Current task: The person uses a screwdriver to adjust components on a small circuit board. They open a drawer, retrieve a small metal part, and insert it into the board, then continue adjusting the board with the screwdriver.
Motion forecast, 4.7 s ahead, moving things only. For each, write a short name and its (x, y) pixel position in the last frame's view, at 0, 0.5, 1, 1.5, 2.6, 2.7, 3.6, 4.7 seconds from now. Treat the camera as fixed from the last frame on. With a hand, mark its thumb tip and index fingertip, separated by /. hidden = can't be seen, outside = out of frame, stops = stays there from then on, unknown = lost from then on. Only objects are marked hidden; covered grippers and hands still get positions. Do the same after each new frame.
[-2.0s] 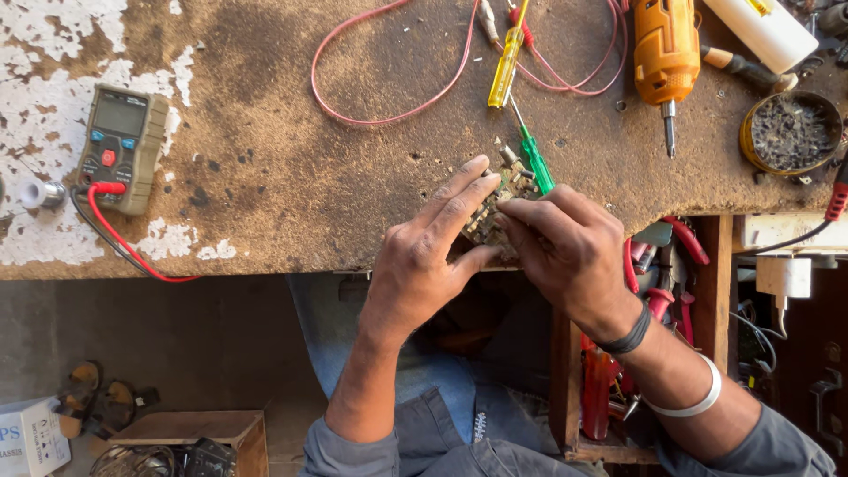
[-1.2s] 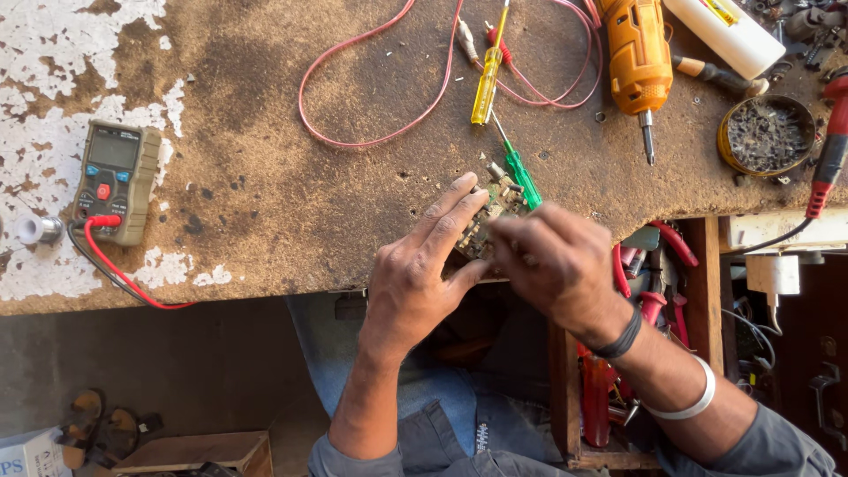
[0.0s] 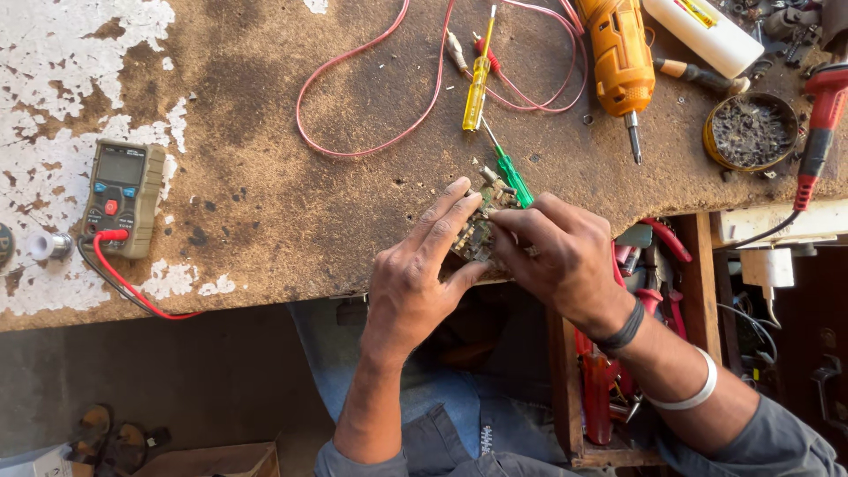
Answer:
thin metal tweezers with red sleeve: hidden hidden (515, 238) (518, 241) (528, 211) (533, 210) (577, 202) (537, 241)
left hand: (488, 269)/(475, 195) (491, 269)/(474, 196) (491, 269)/(475, 195) (493, 268)/(477, 195) (495, 268)/(477, 194) (490, 265)/(476, 193) (483, 259)/(435, 168) (496, 266)/(468, 183)
right hand: (492, 234)/(497, 224) (498, 233)/(500, 222) (501, 237)/(502, 225) (503, 238)/(507, 227) (514, 208)/(519, 199) (515, 214)/(516, 201) (563, 191)/(557, 178) (526, 248)/(527, 234)

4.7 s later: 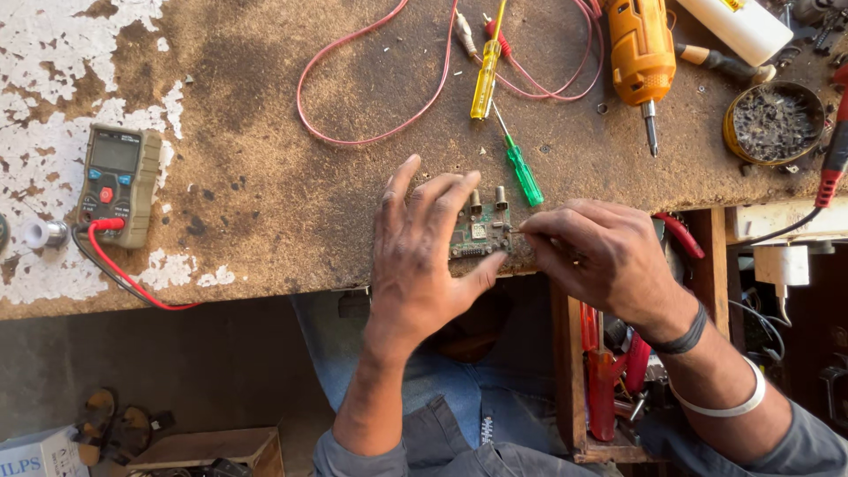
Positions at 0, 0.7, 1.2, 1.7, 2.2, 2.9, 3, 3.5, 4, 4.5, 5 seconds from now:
thin metal tweezers with red sleeve: (543, 236) (543, 241) (543, 242) (542, 253) (540, 254) (542, 250) (545, 256) (546, 230) (541, 240) hidden hidden
left hand: (500, 261)/(472, 174) (502, 256)/(489, 193) stops
right hand: (531, 243)/(533, 228) (523, 247)/(528, 233) (525, 246)/(527, 235) (525, 260)/(529, 248) (523, 261)/(525, 248) (527, 260)/(529, 247) (529, 259)/(531, 245) (523, 233)/(528, 222) (521, 247)/(525, 232) (520, 245)/(520, 233) (518, 248)/(513, 234)

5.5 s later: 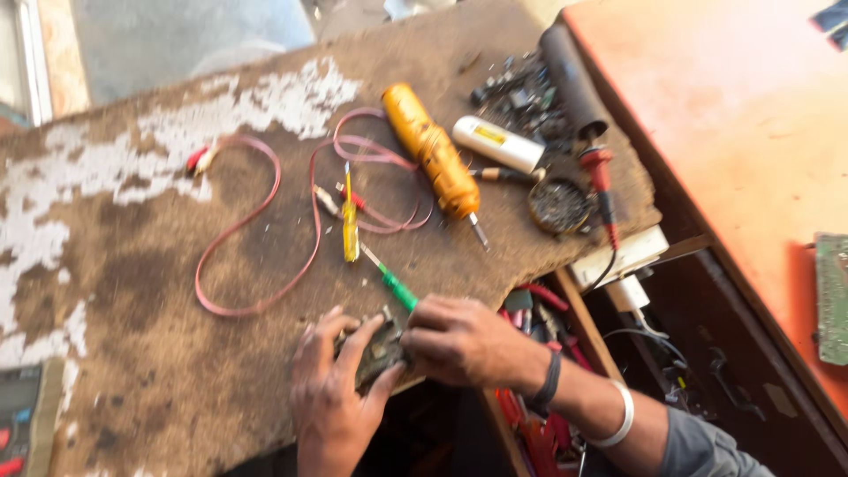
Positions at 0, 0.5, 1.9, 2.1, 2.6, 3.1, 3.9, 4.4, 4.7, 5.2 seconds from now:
small green circuit board: (375, 355) (377, 350) (358, 352) stops
left hand: (398, 369)/(377, 318) (403, 372)/(378, 315) (389, 370)/(357, 321) (385, 373)/(348, 313) (383, 373)/(356, 319) (384, 373)/(364, 329) (385, 374)/(365, 330) (383, 374)/(361, 329) (390, 373)/(358, 324) (380, 367)/(352, 337)
right hand: (411, 362)/(410, 346) (413, 361)/(409, 349) (398, 333)/(389, 322) (395, 330)/(392, 323) (396, 335)/(394, 327) (396, 336)/(395, 326) (402, 344)/(400, 333) (404, 355)/(401, 344) (406, 345)/(402, 333) (403, 356)/(390, 346)

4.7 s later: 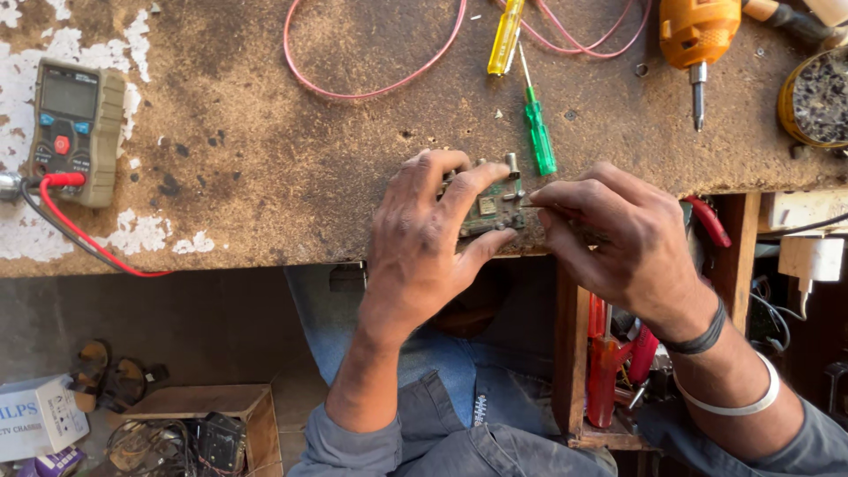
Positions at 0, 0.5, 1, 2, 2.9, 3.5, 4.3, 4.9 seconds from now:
thin metal tweezers with red sleeve: (556, 212) (550, 223) (531, 217) (539, 232) (703, 284) (706, 281) (695, 279) (688, 277)
left hand: (509, 241)/(501, 166) (506, 231)/(488, 180) (501, 227)/(484, 210) (505, 240)/(490, 221) (500, 225)/(493, 151) (499, 223)/(495, 151) (499, 223)/(494, 153) (506, 228)/(506, 151)
right hand: (546, 216)/(551, 199) (541, 229)/(529, 210) (529, 220)/(526, 209) (538, 250)/(535, 232) (712, 283)/(725, 261) (738, 294)/(750, 280) (637, 300)/(652, 289) (699, 290)/(710, 283)

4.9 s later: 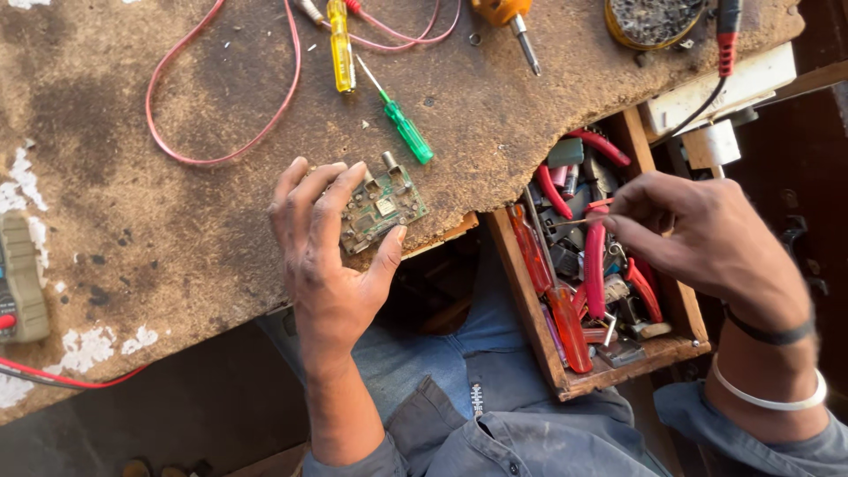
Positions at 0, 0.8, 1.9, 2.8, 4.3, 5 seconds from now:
thin metal tweezers with red sleeve: (596, 213) hidden (603, 210) hidden (434, 192) (425, 193)
left hand: (402, 235)/(361, 171) (402, 235)/(359, 174) (405, 230)/(365, 173) (404, 236)/(357, 172) (405, 242)/(347, 186) (408, 243)/(353, 186)
right hand: (607, 221)/(618, 211) (549, 248)/(544, 211) (626, 219)/(621, 197) (586, 241)/(585, 222) (458, 204)/(432, 193) (450, 198)/(417, 190)

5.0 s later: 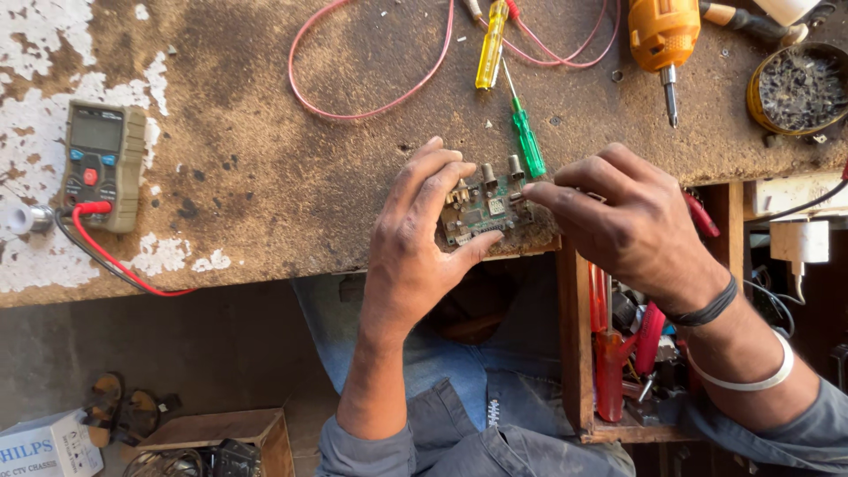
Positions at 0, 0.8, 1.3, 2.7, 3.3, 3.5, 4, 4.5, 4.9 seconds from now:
thin metal tweezers with red sleeve: (527, 197) (524, 204) (526, 211) (538, 195) (535, 205) (546, 197) (543, 194) (543, 201) (538, 199)
right hand: (548, 209)/(524, 191) (548, 219)/(529, 200) (545, 218)/(529, 205) (542, 203)/(543, 189) (543, 208)/(545, 201) (541, 209)/(546, 202) (547, 204)/(555, 196) (554, 216)/(555, 203) (546, 211)/(541, 193)

